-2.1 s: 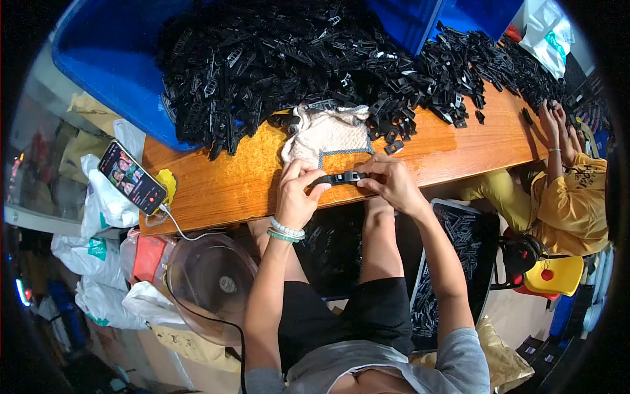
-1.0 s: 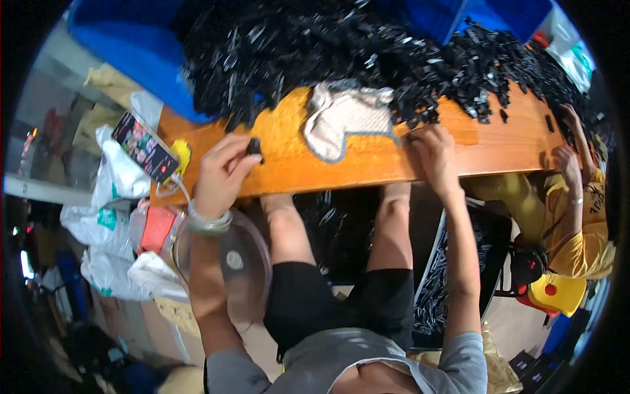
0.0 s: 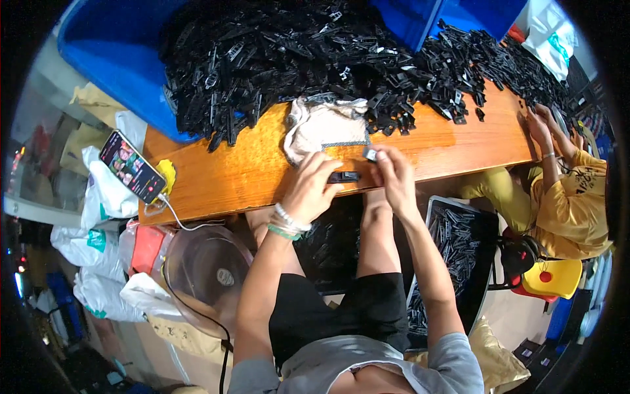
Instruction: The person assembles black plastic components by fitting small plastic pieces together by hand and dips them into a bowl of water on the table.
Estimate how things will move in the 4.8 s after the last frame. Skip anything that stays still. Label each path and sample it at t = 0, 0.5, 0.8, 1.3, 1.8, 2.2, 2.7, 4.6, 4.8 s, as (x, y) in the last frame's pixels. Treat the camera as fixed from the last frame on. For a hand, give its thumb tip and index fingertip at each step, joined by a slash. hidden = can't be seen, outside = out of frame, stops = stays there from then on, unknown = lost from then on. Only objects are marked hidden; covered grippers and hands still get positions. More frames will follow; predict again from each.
cream cloth with grey trim: (323, 126) (323, 126) (323, 126) (332, 131) (372, 137) (372, 136) (354, 141) (342, 131) (330, 133)
long black plastic clip body: (343, 177) (338, 178) (329, 183) hidden hidden hidden hidden hidden hidden
small black plastic clip cap: (370, 155) (354, 176) (343, 182) hidden hidden hidden hidden hidden hidden
heap of small black plastic caps: (413, 89) (413, 89) (413, 89) (413, 89) (413, 89) (413, 89) (413, 89) (392, 94) (385, 94)
left hand: (337, 184)/(338, 166) (327, 185)/(327, 174) (333, 193)/(329, 175) (333, 170)/(334, 166) (380, 168)/(388, 157) (377, 163)/(385, 151) (345, 160)/(346, 141) (412, 167)/(420, 156) (401, 165)/(412, 154)
right hand: (377, 153)/(368, 147) (362, 185)/(357, 167) (351, 192)/(346, 175) (375, 157)/(372, 152) (400, 133)/(409, 128) (388, 119)/(407, 107) (365, 128)/(385, 111) (404, 68)/(400, 62) (384, 66)/(380, 59)

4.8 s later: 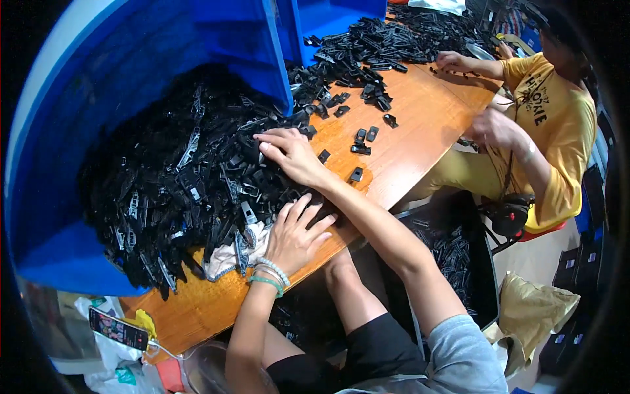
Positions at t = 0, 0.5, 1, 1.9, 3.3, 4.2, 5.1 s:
heap of small black plastic caps: (278, 172) (295, 160) (305, 144) (297, 145) (300, 141) stops
left hand: (326, 234)/(332, 218) (336, 249)/(334, 223) (334, 251)/(333, 223) (333, 254)/(329, 225) (331, 254)/(330, 225) (339, 256)/(337, 226) (340, 254)/(337, 223)
right hand: (260, 147)/(257, 137) (362, 86)/(363, 76) (369, 68)/(360, 66) (335, 82)/(330, 85) (339, 52)/(334, 49) (335, 66)/(334, 43) (326, 61)/(318, 49)

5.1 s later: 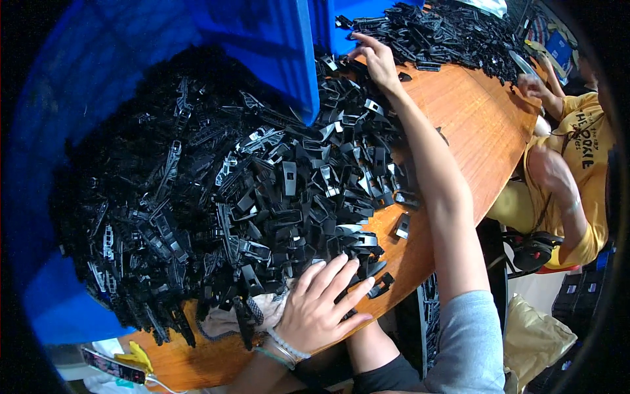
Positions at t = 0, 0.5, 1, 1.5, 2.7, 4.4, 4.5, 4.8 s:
heap of small black plastic caps: (330, 167) (332, 164) (332, 163) (331, 174) (324, 181) (333, 184) (341, 184) (332, 181)
left hand: (369, 317)/(370, 282) (369, 318)/(372, 281) (367, 317)/(369, 280) (375, 323)/(373, 281) (374, 319)/(370, 287) (370, 328)/(360, 296) (373, 330)/(363, 298) (369, 329)/(358, 298)
right hand: (363, 47)/(352, 30) (381, 63)/(367, 50) (364, 62)/(355, 70) (293, 70)/(292, 61) (294, 60)/(293, 57) (324, 36)/(336, 36) (334, 33)/(346, 33) (351, 31)/(361, 35)

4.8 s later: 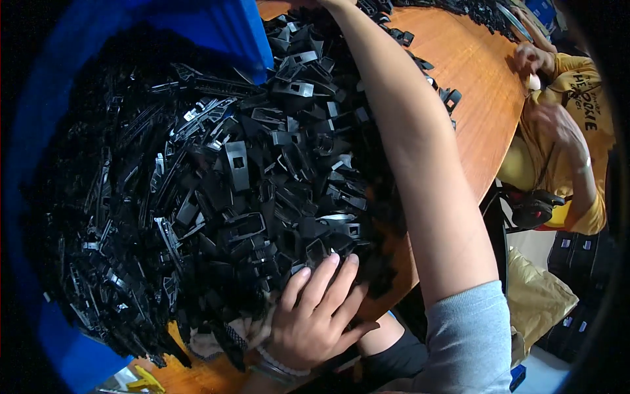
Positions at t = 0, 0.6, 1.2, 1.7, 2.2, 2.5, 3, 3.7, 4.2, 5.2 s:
heap of small black plastic caps: (300, 153) (306, 156) (319, 149) (319, 147) (327, 138) (331, 133) (323, 127) (263, 166) (267, 182) (283, 240)
left hand: (372, 322)/(353, 289) (374, 320)/(357, 287) (376, 318)/(360, 285) (376, 318)/(360, 283) (376, 317)/(363, 282) (373, 315)/(364, 276) (371, 314)/(370, 272) (353, 276)/(342, 241) (346, 269)/(317, 243) (223, 330)/(214, 323)
right hand: outside (276, 3)/outside (272, 5)/(273, 0) outside outside outside/(315, 8) (397, 53)/(381, 40) (303, 96)/(302, 101) (296, 139)/(283, 124) (281, 333)/(269, 332)

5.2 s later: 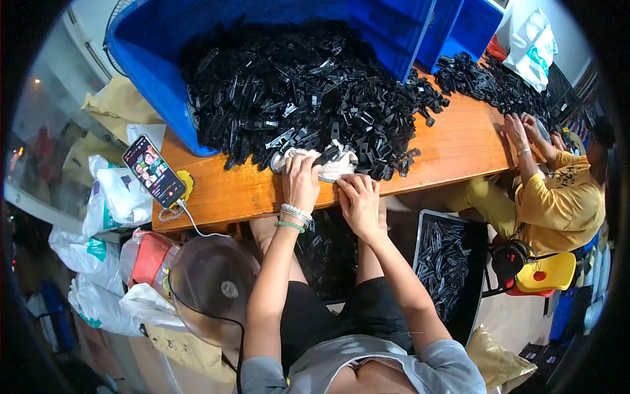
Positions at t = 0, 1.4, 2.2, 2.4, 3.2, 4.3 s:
cream cloth with grey trim: (323, 164) (316, 165) (316, 165) (321, 164) (296, 162) (288, 166)
long black plastic clip body: hidden (317, 197) (324, 234) hidden hidden hidden
small black plastic clip cap: hidden (336, 196) (338, 230) hidden hidden hidden
left hand: (314, 164)/(314, 156) (306, 199)/(307, 190) (313, 191)/(311, 178) (316, 173)/(316, 166) (251, 152)/(257, 149) (239, 151)/(239, 148)
right hand: (340, 191)/(338, 181) (341, 201)/(340, 188) (342, 232)/(337, 218) (356, 207)/(353, 194) (350, 189)/(349, 176) (344, 167)/(339, 155)

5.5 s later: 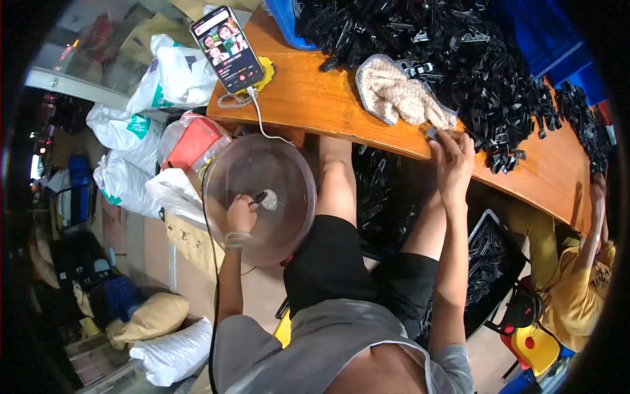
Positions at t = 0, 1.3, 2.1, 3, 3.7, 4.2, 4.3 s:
cream cloth with grey trim: (399, 96) (399, 96) (415, 105) (309, 78) (302, 81) stops
long black plastic clip body: (259, 198) (413, 153) hidden hidden hidden hidden hidden
small black plastic clip cap: (431, 133) (424, 157) hidden hidden hidden hidden hidden
small black plastic clip cap: hidden hidden hidden (436, 106) (438, 109) (434, 116) (430, 120)
left hand: (249, 203)/(248, 201) (408, 150)/(412, 141) (399, 86)/(393, 82) (303, 95)/(302, 71) (378, 101)/(380, 96) (379, 106)/(371, 100) (377, 114)/(374, 103)
right hand: (433, 143)/(440, 130) (427, 163)/(432, 147) (464, 153)/(464, 139) (438, 119)/(441, 111) (439, 119)/(440, 117) (431, 124)/(439, 115) (427, 129)/(435, 115)

